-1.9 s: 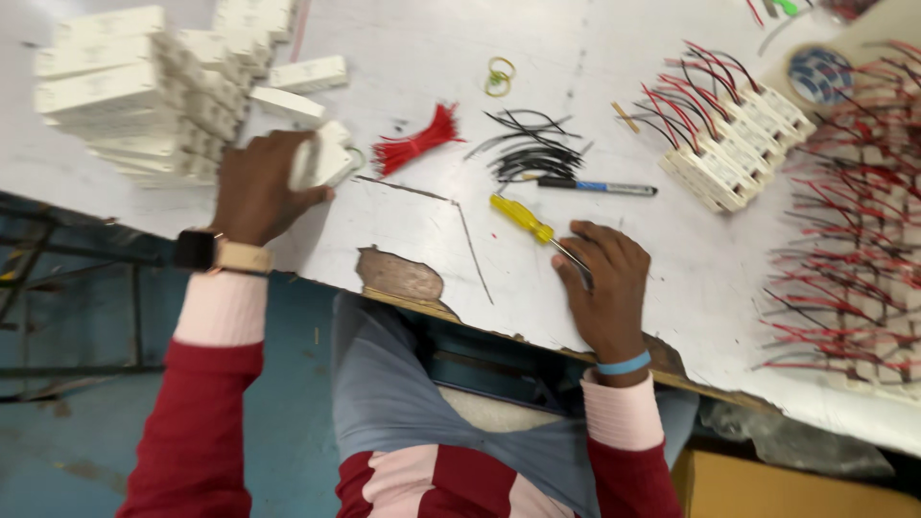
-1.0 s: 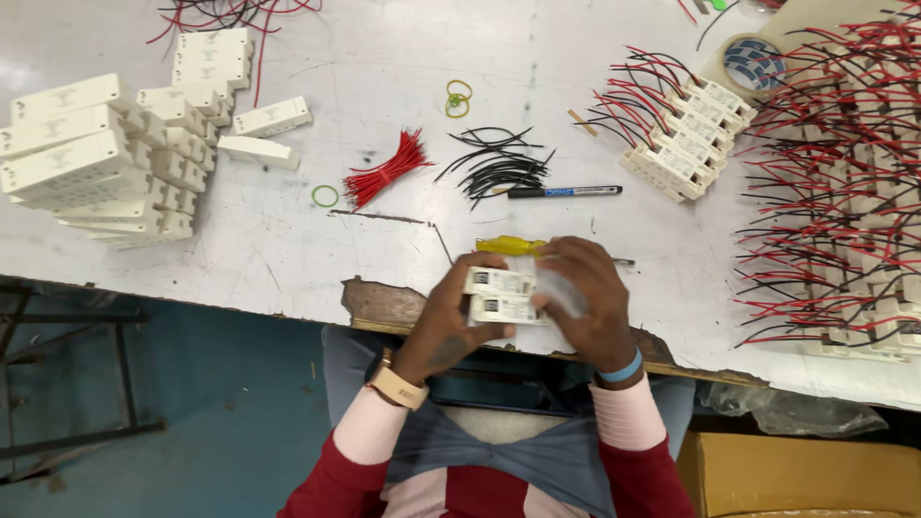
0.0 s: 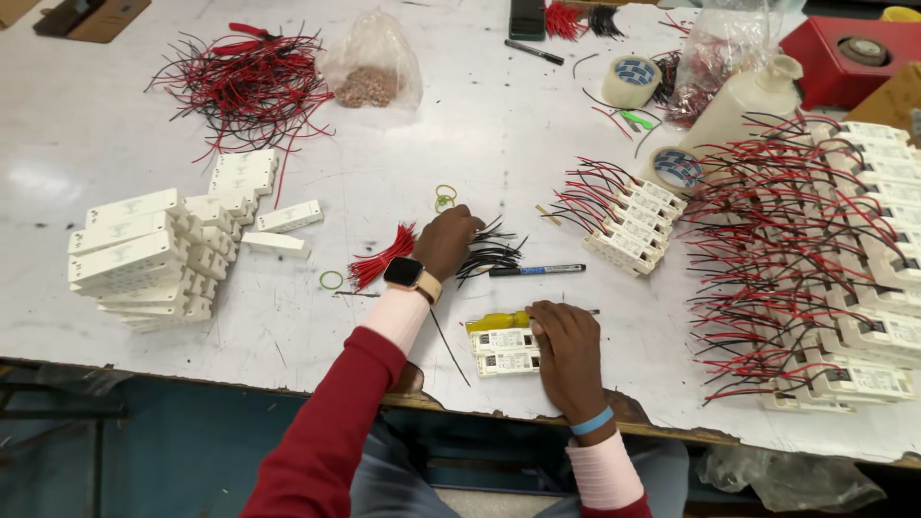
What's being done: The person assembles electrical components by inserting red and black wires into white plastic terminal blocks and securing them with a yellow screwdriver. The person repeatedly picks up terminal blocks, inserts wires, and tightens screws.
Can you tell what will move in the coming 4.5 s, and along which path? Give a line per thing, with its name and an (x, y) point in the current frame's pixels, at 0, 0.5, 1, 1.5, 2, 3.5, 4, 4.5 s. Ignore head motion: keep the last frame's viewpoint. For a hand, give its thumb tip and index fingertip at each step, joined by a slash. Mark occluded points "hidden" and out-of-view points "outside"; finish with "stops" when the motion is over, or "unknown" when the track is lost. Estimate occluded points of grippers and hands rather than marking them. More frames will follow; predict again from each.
yellow-handled screwdriver: (521, 318) (511, 316) (574, 291) (486, 286) (473, 271) (478, 285) (504, 302) (484, 305)
short black wire: hidden (462, 308) (457, 332) (457, 339) (465, 336) (478, 345) (438, 340) (438, 340)
short black wire: hidden (467, 313) (462, 328) (464, 333) (467, 330) (492, 354) (483, 368) (474, 384)
left hand: (464, 235)/(481, 225) (454, 313)/(456, 306) (453, 335)/(453, 325) (455, 345)/(454, 336) (460, 343)/(458, 334) (473, 351)/(469, 343) (431, 369)/(431, 359) (462, 375)/(459, 365)
right hand: (533, 324)/(530, 305) (523, 322)/(521, 306) (601, 300)/(627, 275) (563, 265)/(535, 299) (538, 266)/(523, 301) (554, 278)/(527, 310) (597, 303)/(554, 330) (561, 312)/(531, 340)

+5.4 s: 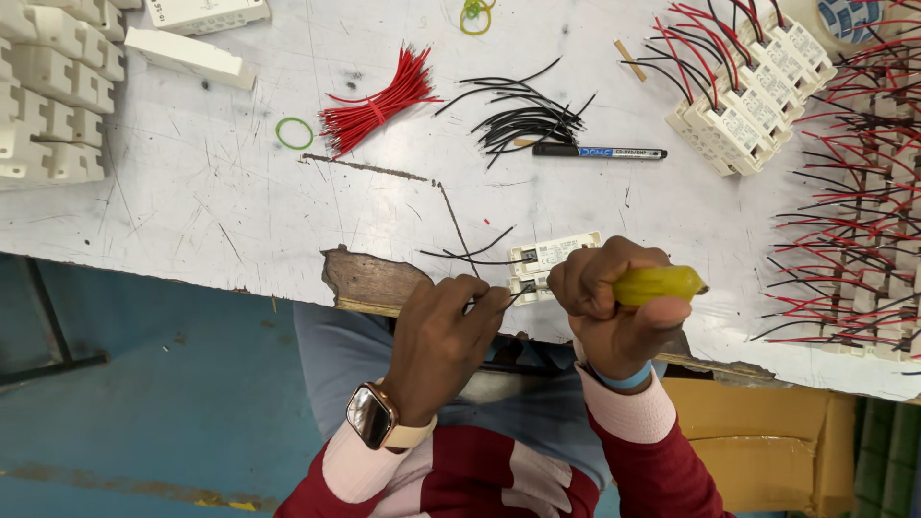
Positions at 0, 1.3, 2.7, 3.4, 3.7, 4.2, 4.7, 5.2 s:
yellow-handled screwdriver: (622, 288) (748, 314) (659, 288) (529, 182) (420, 143) (426, 145) (495, 90) (725, 224)
bundle of red wires: (376, 108) (376, 108) (393, 93) (403, 146) (375, 140) (366, 153) (366, 145) (366, 145)
short red wire: hidden hidden hidden hidden hidden (276, 118) (407, 246) (509, 266)
short red wire: hidden hidden hidden hidden hidden (279, 113) (409, 238) (504, 266)
left hand: (498, 310)/(504, 292) (407, 295)/(417, 257) (402, 92)/(387, 87) (384, 109)/(374, 105) (375, 115)/(367, 105) (233, 85)/(253, 92) (424, 256)/(427, 243) (524, 270)/(515, 264)
right hand: (687, 320)/(609, 304) (881, 358)/(730, 331) (605, 267)/(642, 278) (464, 196)/(489, 162) (391, 163)/(392, 133) (387, 174)/(403, 140) (464, 116)/(484, 84) (805, 200)/(689, 231)

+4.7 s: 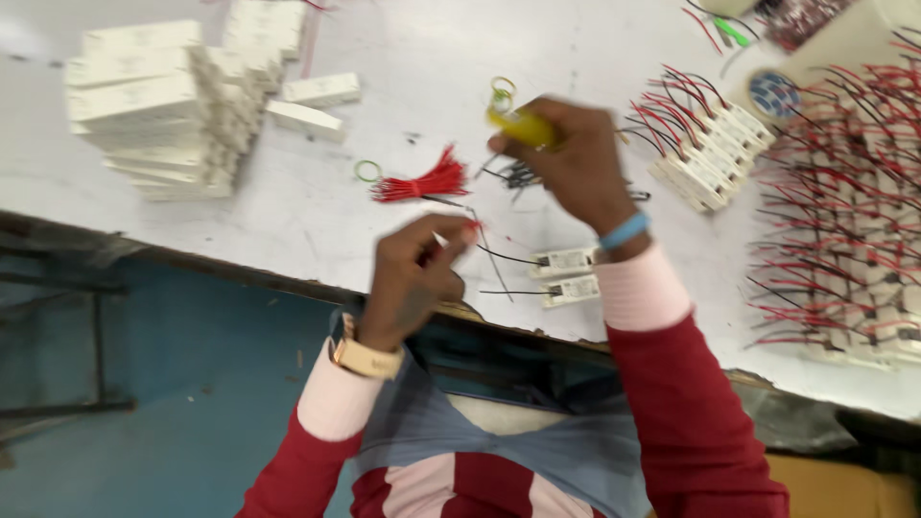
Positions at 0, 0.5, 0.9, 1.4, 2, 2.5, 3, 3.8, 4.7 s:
yellow-handled screwdriver: (518, 134) (670, 185) (628, 177) (614, 175) (621, 168) (628, 166) (668, 192) (637, 217) (634, 219)
short red wire: (458, 233) (529, 254) (532, 255) (532, 249) (536, 252) (540, 253) (502, 248) (474, 252) (474, 252)
short red wire: (458, 233) (536, 248) hidden hidden hidden hidden (509, 214) (547, 259) (556, 251)
left hand: (468, 245)/(470, 239) (539, 262)/(533, 261) (536, 262)/(535, 256) (532, 255)/(533, 250) (535, 260)/(533, 258) (539, 258)/(534, 260) (502, 248)/(506, 232) (541, 296)/(537, 287) (549, 291)/(542, 287)
right hand: (499, 147)/(511, 132) (698, 169)/(647, 213) (634, 175)/(610, 214) (624, 190)/(602, 220) (633, 187)/(614, 222) (638, 190)/(618, 223) (725, 210)/(660, 227) (662, 242)/(626, 264) (658, 237)/(619, 271)

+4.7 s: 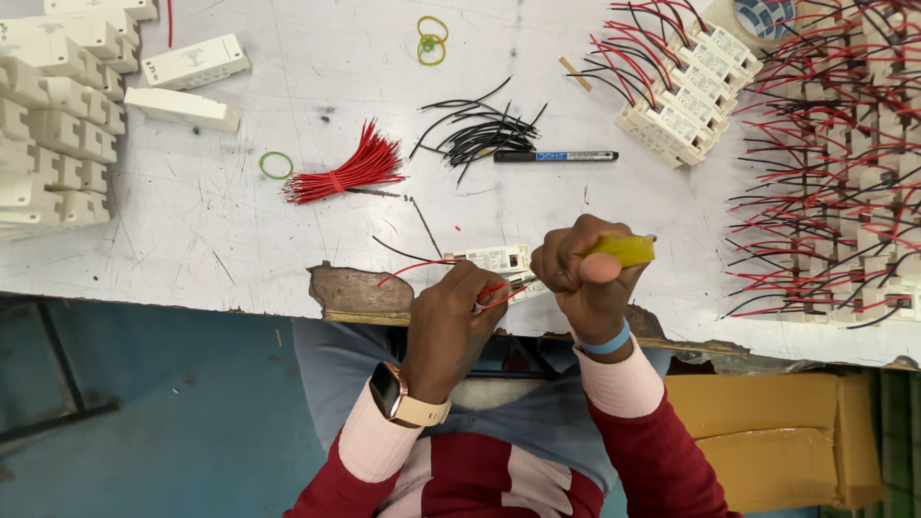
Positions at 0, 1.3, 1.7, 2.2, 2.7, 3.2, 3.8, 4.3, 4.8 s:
yellow-handled screwdriver: (593, 259) (588, 225) (510, 240) (519, 239) (519, 239) (519, 239) (577, 227) (522, 260) (543, 260)
white plastic terminal block: (492, 260) (492, 260) (492, 260) (492, 260) (510, 301) (766, 70) (762, 143) stops
white plastic terminal block: (530, 286) (530, 286) (530, 286) (489, 286) (501, 308) (714, 110) (717, 157) stops
white plastic terminal block: (183, 111) (183, 111) (183, 111) (183, 111) (183, 111) (183, 111) (183, 111) (183, 111) (221, 108)
white plastic terminal block: (196, 63) (196, 63) (196, 63) (196, 63) (196, 63) (196, 63) (196, 63) (196, 63) (215, 62)
short black wire: (406, 252) (406, 252) (406, 252) (406, 252) (439, 256) hidden hidden hidden hidden
short black wire: (471, 308) (471, 308) (471, 308) (471, 308) (433, 278) hidden hidden hidden hidden
short red wire: (412, 266) (412, 266) (412, 266) (412, 266) (434, 255) hidden hidden hidden hidden
short red wire: (497, 291) (465, 333) (448, 317) (448, 317) (431, 286) hidden hidden hidden hidden
short red wire: (498, 301) (433, 367) (319, 276) (318, 256) (287, 232) (321, 238) (356, 250) (326, 295) (326, 295)
short red wire: hidden hidden hidden (320, 254) hidden hidden (359, 241) (353, 274) (353, 274)
left hand: (506, 294)/(498, 289) (461, 310)/(446, 284) (363, 219)/(359, 208) (346, 239)/(351, 222) (306, 231)/(306, 219) (319, 224)/(322, 216) (360, 229)/(365, 218) (368, 215)/(368, 179) (196, 102)/(206, 64)
right hand: (628, 238)/(584, 270) (544, 197)/(561, 204) (487, 230)/(495, 199) (499, 300)/(492, 293) (492, 320)/(497, 262) (685, 138)/(719, 73) (555, 247)/(558, 220) (527, 256)/(527, 246) (538, 257)/(541, 246)

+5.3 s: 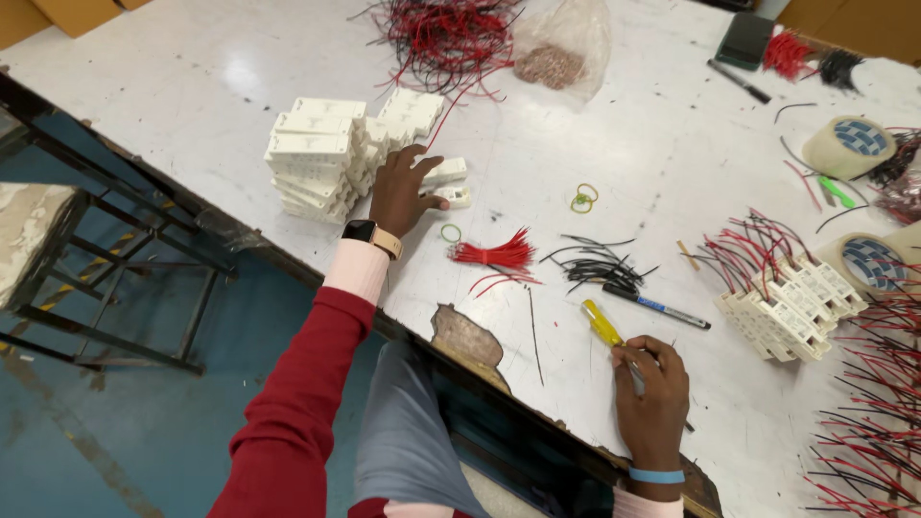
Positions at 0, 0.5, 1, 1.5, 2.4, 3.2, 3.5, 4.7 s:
yellow-handled screwdriver: (620, 347) (625, 345) (617, 339) (617, 339) (617, 339) (641, 318) (716, 277) (626, 290)
white plastic terminal block: (446, 199) (447, 204) (562, 344) (601, 349) (585, 380) stops
white plastic terminal block: (442, 171) (451, 191) (559, 322) (551, 348) (577, 350) (584, 354) stops
short red wire: (491, 278) (491, 278) (491, 278) (491, 278) (523, 278) (551, 305) (550, 309) (547, 326)
short red wire: (504, 282) (504, 282) (504, 282) (504, 282) (523, 280) (538, 295) hidden hidden
left hand: (441, 206)/(434, 166) (455, 220)/(441, 170) (550, 369)/(552, 307) (535, 357)/(536, 320) (515, 287)/(511, 276) (550, 324)/(549, 319) (547, 334)/(554, 320) (552, 344)/(553, 336)
right hand: (617, 362)/(619, 352) (619, 361)/(620, 350) (570, 385)/(601, 347) (606, 371)/(620, 346) (565, 386)/(589, 342) (632, 323)/(635, 301) (747, 321)/(728, 296) (688, 316)/(626, 321)

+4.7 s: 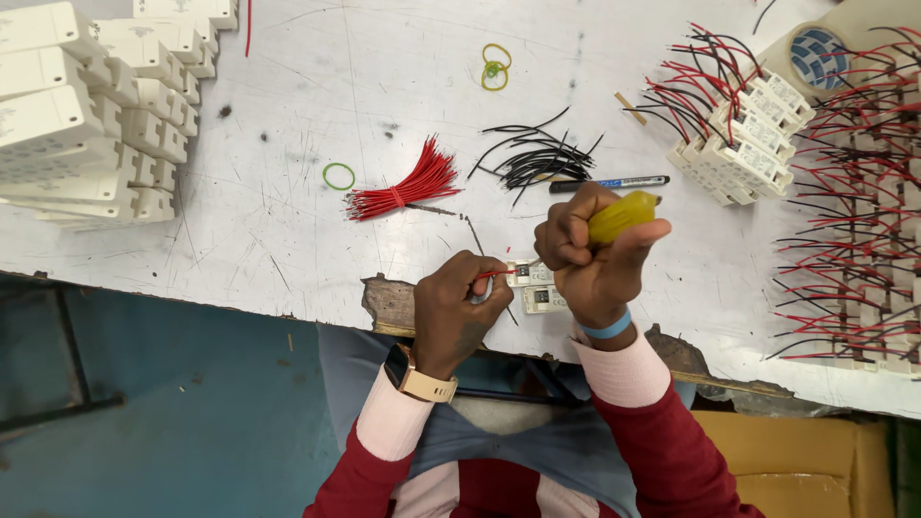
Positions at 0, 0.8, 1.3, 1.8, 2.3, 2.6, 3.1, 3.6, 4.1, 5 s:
yellow-handled screwdriver: (597, 230) (585, 220) (598, 226) (638, 261) (639, 280) (627, 280) (618, 283) (641, 279) (628, 280) (744, 354)
short red wire: hidden hidden hidden (438, 299) (519, 323) (521, 314) (524, 301) (527, 290) (527, 296) (507, 323)
left hand: (500, 280)/(499, 271) (499, 277)/(498, 268) (504, 279)/(508, 270) (445, 296)/(441, 287) (520, 316)/(511, 316) (522, 307)/(511, 309) (524, 299)/(515, 300) (524, 296)/(517, 297) (529, 300)/(521, 299) (513, 235)/(506, 231)
right hand: (673, 234)/(586, 240) (669, 248)/(582, 254) (675, 225)/(591, 236) (719, 241)/(623, 247) (721, 266)/(623, 269) (684, 273)/(601, 274) (675, 300)/(594, 289) (722, 312)/(618, 297) (705, 311)/(612, 294) (772, 340)/(689, 344)

